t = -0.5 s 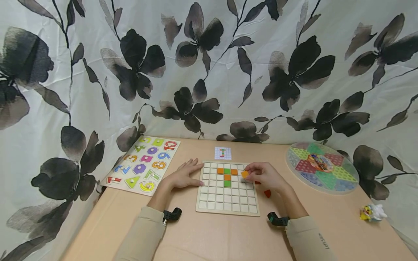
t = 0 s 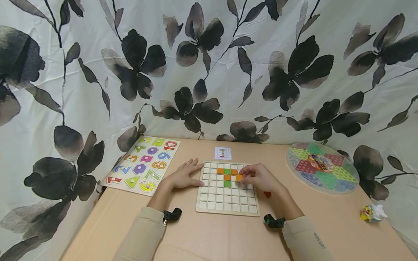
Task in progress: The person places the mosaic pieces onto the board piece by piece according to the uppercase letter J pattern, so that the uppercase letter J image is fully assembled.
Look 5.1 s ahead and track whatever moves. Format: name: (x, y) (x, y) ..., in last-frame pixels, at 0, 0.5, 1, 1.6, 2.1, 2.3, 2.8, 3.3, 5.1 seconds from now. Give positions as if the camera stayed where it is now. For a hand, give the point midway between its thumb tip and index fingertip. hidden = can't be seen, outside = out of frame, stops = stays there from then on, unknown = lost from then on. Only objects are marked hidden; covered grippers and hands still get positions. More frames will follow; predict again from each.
orange square mosaic tile: (239, 178) (237, 180) (233, 184) (229, 188) (229, 190) stops
right hand: (239, 179) (236, 182) (232, 186) (229, 191) (228, 193) stops

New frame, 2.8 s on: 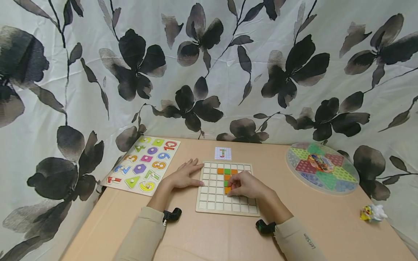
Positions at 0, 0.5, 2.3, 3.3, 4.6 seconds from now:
right hand: (227, 194) (227, 194) (227, 195) (230, 181) (247, 174)

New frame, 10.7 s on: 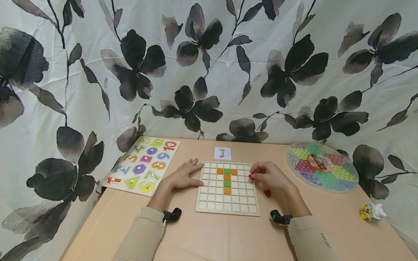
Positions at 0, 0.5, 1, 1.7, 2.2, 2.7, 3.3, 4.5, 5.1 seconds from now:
red quarter-circle mosaic tile: (251, 176) (248, 178) (244, 180) (238, 181) (234, 185) (231, 189) (229, 194) (227, 197) (227, 197)
right hand: (250, 175) (246, 178) (243, 179) (237, 182) (232, 187) (230, 190) (228, 197) (226, 200) (226, 200)

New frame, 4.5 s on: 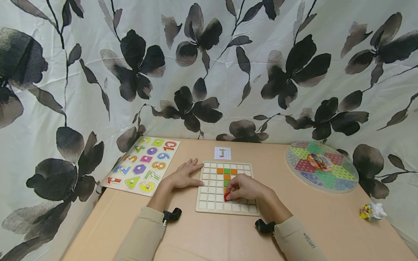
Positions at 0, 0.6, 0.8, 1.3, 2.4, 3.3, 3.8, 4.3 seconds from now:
right hand: (226, 199) (226, 200) (226, 200) (226, 201) (232, 187) (250, 176) (258, 175) (262, 177)

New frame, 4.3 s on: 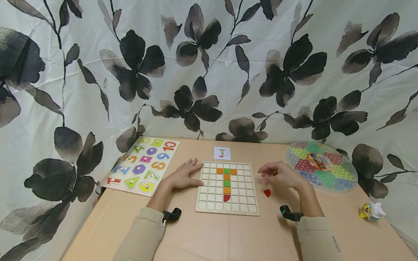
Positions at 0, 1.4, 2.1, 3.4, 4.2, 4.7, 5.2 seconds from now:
red quarter-circle mosaic tile: (267, 193) (267, 193) (266, 191) (264, 186) (260, 175) (254, 174) (248, 172)
right hand: (261, 178) (266, 195) (265, 195) (262, 190) (260, 179) (253, 176) (247, 175)

